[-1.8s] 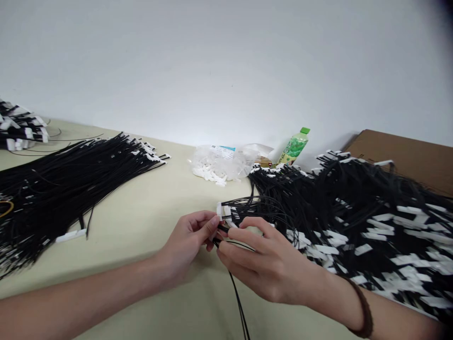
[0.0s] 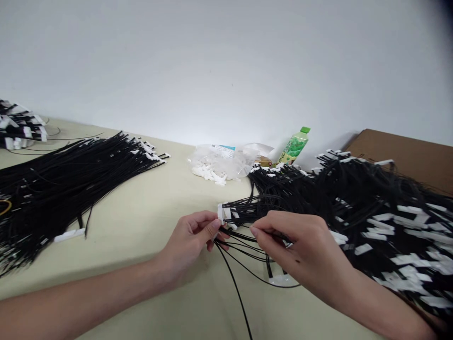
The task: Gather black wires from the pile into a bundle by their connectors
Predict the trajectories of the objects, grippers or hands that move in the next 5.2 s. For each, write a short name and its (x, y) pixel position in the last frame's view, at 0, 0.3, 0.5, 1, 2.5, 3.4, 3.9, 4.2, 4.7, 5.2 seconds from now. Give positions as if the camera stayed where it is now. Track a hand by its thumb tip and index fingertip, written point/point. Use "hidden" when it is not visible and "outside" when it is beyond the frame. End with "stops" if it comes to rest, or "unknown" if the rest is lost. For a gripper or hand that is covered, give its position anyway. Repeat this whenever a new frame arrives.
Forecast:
black wire harness with white connectors: (237, 244) (238, 244) (238, 244) (236, 245) (237, 244) (238, 243) (238, 244) (236, 243) (228, 237) (236, 244)
right hand: (260, 230)/(257, 243) (255, 227)/(257, 243) (253, 226)/(254, 240) (246, 227)/(239, 238) (343, 168)/(328, 159) (266, 229)/(257, 226) (262, 230)/(254, 231) (248, 231)/(242, 236) (239, 254)/(227, 252) (277, 239)/(263, 236)

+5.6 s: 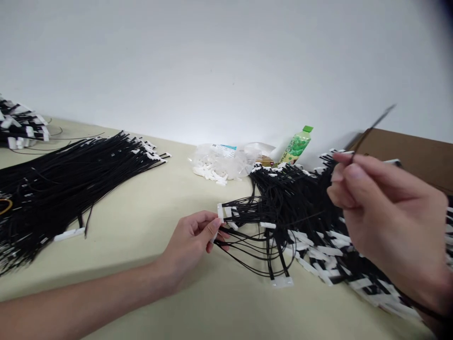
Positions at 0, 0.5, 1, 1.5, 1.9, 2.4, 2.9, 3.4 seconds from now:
black wire harness with white connectors: (239, 244) (238, 244) (239, 245) (239, 245) (240, 247) (247, 245) (322, 212) (448, 102)
left hand: (226, 218)/(227, 229) (226, 218)/(228, 228) (226, 217)/(227, 229) (226, 219)/(230, 227) (228, 223)/(229, 234) (228, 224)/(230, 233) (212, 208)/(213, 212) (198, 205)/(202, 202)
right hand: (343, 174)/(332, 166) (265, 233)/(260, 245) (265, 234)/(261, 247) (263, 230)/(259, 242) (253, 230)/(245, 240) (254, 220)/(246, 222) outside outside

